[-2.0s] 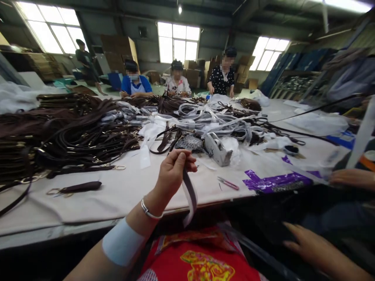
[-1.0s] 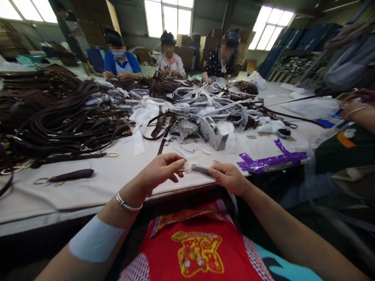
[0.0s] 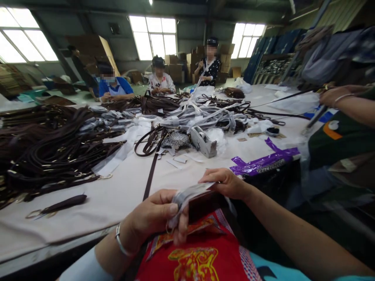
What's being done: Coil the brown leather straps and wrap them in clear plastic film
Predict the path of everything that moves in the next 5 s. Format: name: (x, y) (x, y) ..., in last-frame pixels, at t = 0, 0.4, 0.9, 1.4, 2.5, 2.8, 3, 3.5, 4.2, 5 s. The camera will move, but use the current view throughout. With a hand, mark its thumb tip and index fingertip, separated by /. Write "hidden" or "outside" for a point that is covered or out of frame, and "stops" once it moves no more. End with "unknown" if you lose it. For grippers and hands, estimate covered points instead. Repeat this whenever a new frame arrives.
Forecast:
brown leather strap in translucent film sleeve: (190, 194) (175, 187) (195, 184) (183, 173) (173, 171) (183, 183) (200, 197) (165, 165) (188, 195) (172, 190)
left hand: (178, 204)/(182, 210) (153, 155)/(152, 148) (182, 192)/(188, 186) (160, 155)/(171, 164) (140, 148)/(150, 151) (170, 177)/(167, 180) (189, 221)/(181, 221) (139, 148)/(153, 153) (185, 202)/(176, 208) (158, 179)/(172, 192)
right hand: (204, 189)/(198, 187) (197, 214)/(196, 223) (217, 180)/(215, 184) (195, 191)/(195, 193) (192, 208)/(192, 210) (222, 198)/(217, 208) (215, 180)/(216, 180) (181, 196)/(184, 195) (198, 195)/(197, 192) (184, 195)/(173, 201)

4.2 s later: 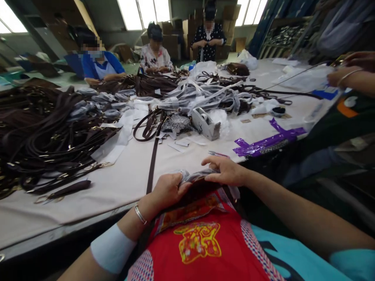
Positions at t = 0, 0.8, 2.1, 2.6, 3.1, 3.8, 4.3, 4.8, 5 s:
brown leather strap in translucent film sleeve: (193, 176) (177, 172) hidden hidden (175, 169) (183, 167) (183, 177) (181, 189) (179, 187)
left hand: (191, 184)/(182, 189) (163, 162)/(178, 175) unknown
right hand: (204, 177)/(202, 174) (191, 177)/(179, 183) unknown

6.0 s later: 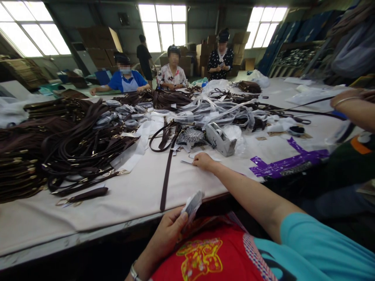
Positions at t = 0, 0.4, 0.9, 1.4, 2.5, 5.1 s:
brown leather strap in translucent film sleeve: (193, 205) (189, 201) (183, 187) (200, 184) (208, 228) (202, 186)
small white paper strip: hidden (190, 154) (199, 191) (191, 183) (211, 227) (198, 194)
left hand: (189, 214)/(194, 221) (185, 210)/(189, 218) (177, 184)/(181, 187) (195, 189)/(195, 193) unknown
right hand: (191, 163)/(195, 163) (196, 159)/(196, 159) (205, 193)/(209, 199) (204, 193)/(200, 191) (209, 221)/(210, 226) (232, 151)/(233, 153)

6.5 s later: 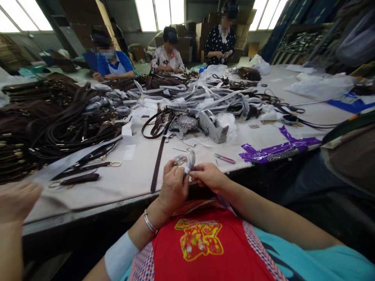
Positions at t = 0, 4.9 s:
right hand: (188, 175)/(191, 175) (232, 65)/(235, 72)

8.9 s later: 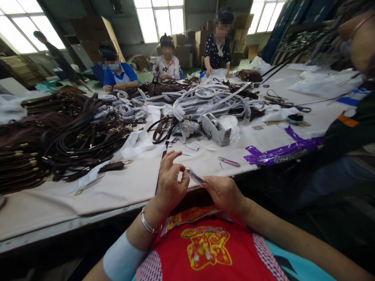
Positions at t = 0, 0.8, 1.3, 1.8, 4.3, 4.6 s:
left hand: (185, 170)/(187, 171) (185, 170)/(188, 171) (174, 170)/(179, 175) (179, 168)/(182, 172) unknown
right hand: (204, 184)/(203, 187) (204, 182)/(202, 187) (197, 176)/(202, 182) (201, 183)/(202, 186) (254, 189)/(243, 179) (214, 185)/(210, 196)

